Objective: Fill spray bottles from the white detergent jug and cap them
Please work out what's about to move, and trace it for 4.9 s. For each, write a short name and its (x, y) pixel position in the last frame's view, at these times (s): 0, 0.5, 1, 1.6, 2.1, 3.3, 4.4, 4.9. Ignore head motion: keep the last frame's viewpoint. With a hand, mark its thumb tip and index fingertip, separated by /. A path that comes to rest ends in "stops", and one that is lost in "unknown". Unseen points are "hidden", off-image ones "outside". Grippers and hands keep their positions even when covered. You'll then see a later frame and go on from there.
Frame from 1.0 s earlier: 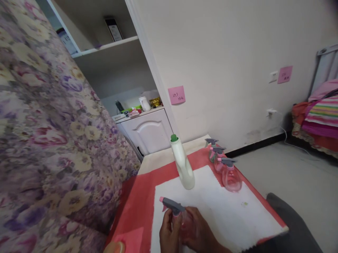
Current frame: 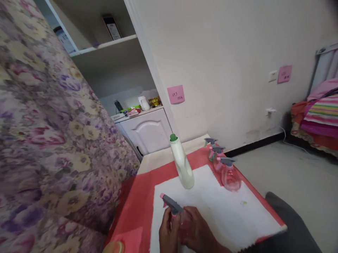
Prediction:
translucent pink spray bottle body: (186, 226) (186, 224) (187, 225) (183, 227) (182, 228) (184, 224) (179, 213) (180, 211)
grey and pink spray trigger head with tube: (172, 204) (172, 204) (171, 204) (155, 202) (147, 209) (158, 212) stops
left hand: (179, 212)/(176, 206) (179, 211)/(175, 205) (180, 212)/(176, 205) (165, 209)/(161, 199) (157, 215)/(154, 204) (146, 226)/(154, 212) (179, 217)/(172, 203) (179, 215)/(172, 202)
right hand: (187, 241)/(184, 210) (184, 242)/(183, 211) (185, 241)/(184, 211) (184, 236)/(181, 213) (179, 236)/(181, 211) (186, 224)/(187, 207) (190, 213)/(185, 201) (189, 178)/(187, 171)

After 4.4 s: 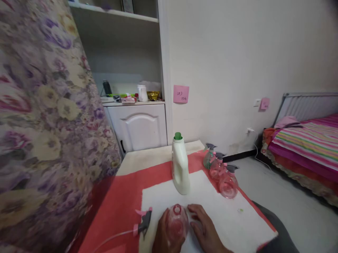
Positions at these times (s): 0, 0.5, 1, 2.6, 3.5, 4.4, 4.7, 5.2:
translucent pink spray bottle body: (177, 223) (177, 222) (177, 222) (181, 228) stops
white detergent jug with green spout: (181, 165) (181, 165) (180, 166) (241, 214) (241, 210) (241, 208) stops
left hand: (177, 229)/(167, 211) (176, 227)/(167, 210) (177, 229)/(168, 210) (181, 249)/(172, 213) (182, 248)/(174, 212) stops
right hand: (193, 223)/(188, 209) (192, 182)/(190, 174) (181, 171)/(182, 168) (244, 212)/(228, 191) (234, 204)/(213, 192) (231, 203)/(208, 190) (230, 202)/(206, 188) (231, 200)/(208, 191)

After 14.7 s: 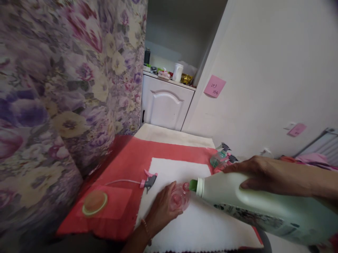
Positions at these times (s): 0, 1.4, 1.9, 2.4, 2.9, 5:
white detergent jug with green spout: (254, 203) (255, 205) (252, 215) (199, 153) (185, 148) (190, 147)
left hand: (178, 211)/(177, 183) (179, 212)/(177, 183) (179, 209)/(176, 183) (181, 204)/(177, 184) (176, 209)/(174, 185) unknown
right hand: (244, 187)/(222, 172) (245, 187)/(224, 172) (250, 199)/(233, 179) (213, 161)/(213, 143) (188, 154)/(193, 144) (183, 214)/(188, 189)

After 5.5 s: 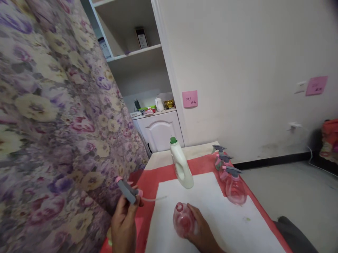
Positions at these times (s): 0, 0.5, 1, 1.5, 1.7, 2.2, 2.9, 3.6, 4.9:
translucent pink spray bottle body: (183, 220) (183, 220) (184, 220) (186, 221) (186, 221) (186, 219) (184, 224) (181, 227) (180, 218)
grey and pink spray trigger head with tube: (128, 191) (148, 198) (163, 186) (175, 195) (175, 196) (176, 195) (178, 199) (178, 202) (177, 197)
left hand: (139, 196)/(138, 190) (158, 202)/(154, 196) (172, 192)/(168, 191) (184, 200)/(181, 201) (183, 204)/(181, 202) (182, 206)/(177, 200) (179, 209)/(180, 200) (174, 211)/(178, 200) (178, 197)/(178, 205)
right hand: (185, 232)/(187, 206) (185, 231)/(188, 206) (185, 231)/(188, 205) (186, 234)/(187, 205) (185, 235)/(187, 205) (186, 234)/(188, 205) (187, 213)/(183, 202) (180, 211)/(177, 207) (177, 208)/(180, 206)

